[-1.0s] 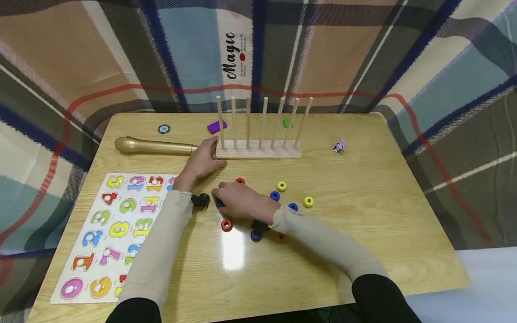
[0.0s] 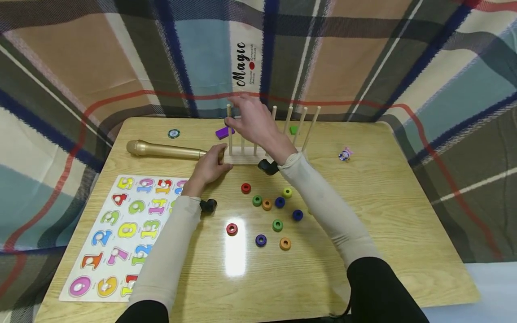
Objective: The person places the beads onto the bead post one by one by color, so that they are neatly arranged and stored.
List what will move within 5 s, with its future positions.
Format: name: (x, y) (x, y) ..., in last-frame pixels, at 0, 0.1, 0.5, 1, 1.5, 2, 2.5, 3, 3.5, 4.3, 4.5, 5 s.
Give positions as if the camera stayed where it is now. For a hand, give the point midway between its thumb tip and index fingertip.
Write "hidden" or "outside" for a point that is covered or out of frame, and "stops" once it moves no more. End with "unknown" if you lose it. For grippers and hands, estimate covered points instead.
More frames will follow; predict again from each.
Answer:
dark purple bead: (261, 240) (261, 240) (256, 232) (251, 222) (232, 109) (229, 110) (230, 148) stops
red bead: (246, 188) (246, 188) (246, 188) (246, 188) (246, 188) (246, 188) (245, 177) (245, 166) (244, 105) (242, 153) stops
right hand: (222, 109) (225, 114) (248, 232) (244, 224) (225, 114) (220, 109) (236, 180) (238, 166) (236, 104) (234, 122) (224, 188) (224, 223)

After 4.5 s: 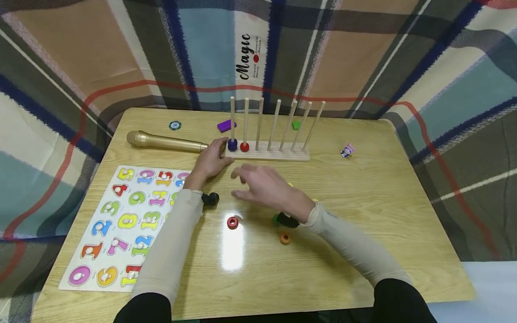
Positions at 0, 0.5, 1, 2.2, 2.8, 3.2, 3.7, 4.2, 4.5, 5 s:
red bead: (233, 223) (233, 219) (250, 107) (245, 143) stops
green bead: (258, 195) (258, 195) (258, 195) (258, 195) (259, 160) (262, 103) (261, 100) (257, 148) stops
right hand: (227, 182) (226, 217) (241, 110) (245, 189) (251, 162) (257, 103) (255, 99) (260, 112) (259, 185) (264, 212)

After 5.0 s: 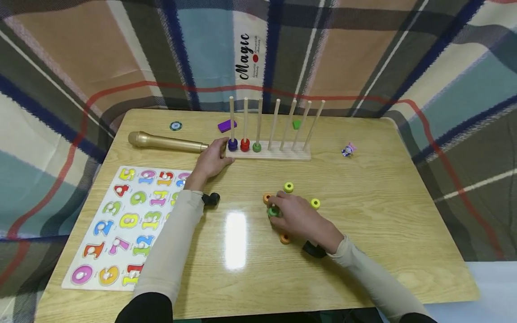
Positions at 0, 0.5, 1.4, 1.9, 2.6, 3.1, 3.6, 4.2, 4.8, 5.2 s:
green bead: (273, 211) (268, 106) (257, 144) stops
orange bead: (267, 198) (267, 198) (267, 198) (264, 189) (280, 106) (278, 102) (269, 149) stops
orange bead: (285, 239) (285, 239) (285, 239) (285, 239) (285, 239) (285, 239) (285, 239) (284, 234) (281, 120) (279, 100)
right hand: (264, 211) (259, 109) (253, 165) (256, 190) (273, 108) (271, 102) (269, 159) (276, 236) (274, 123) (272, 100)

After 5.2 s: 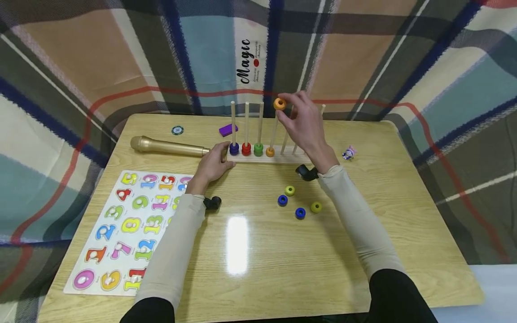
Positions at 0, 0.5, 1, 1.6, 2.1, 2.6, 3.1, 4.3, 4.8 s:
orange bead: (279, 104) (272, 148) stops
blue bead: (283, 200) (283, 200) (284, 202) (300, 121) (297, 105) (283, 153) stops
blue bead: (301, 213) (301, 213) (301, 213) (301, 213) (301, 213) (301, 213) (301, 214) (297, 106) (284, 149)
right hand: (273, 104) (274, 120) (275, 203) (292, 125) (290, 105) (292, 118) (292, 216) (288, 106) (290, 127)

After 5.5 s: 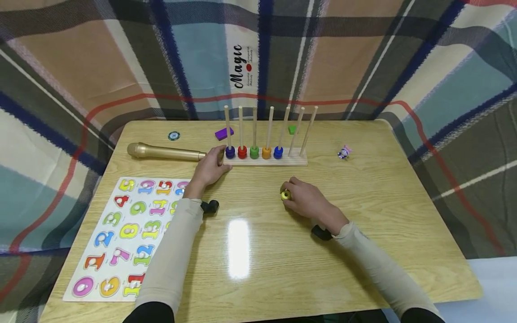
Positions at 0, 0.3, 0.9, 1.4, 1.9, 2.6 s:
yellow bead: (285, 195) (294, 162) (298, 108) (285, 147) stops
yellow bead: (312, 207) (312, 207) (312, 207) (312, 207) (312, 205) (310, 118)
right hand: (278, 195) (287, 162) (296, 107) (298, 113) (299, 202) (302, 123)

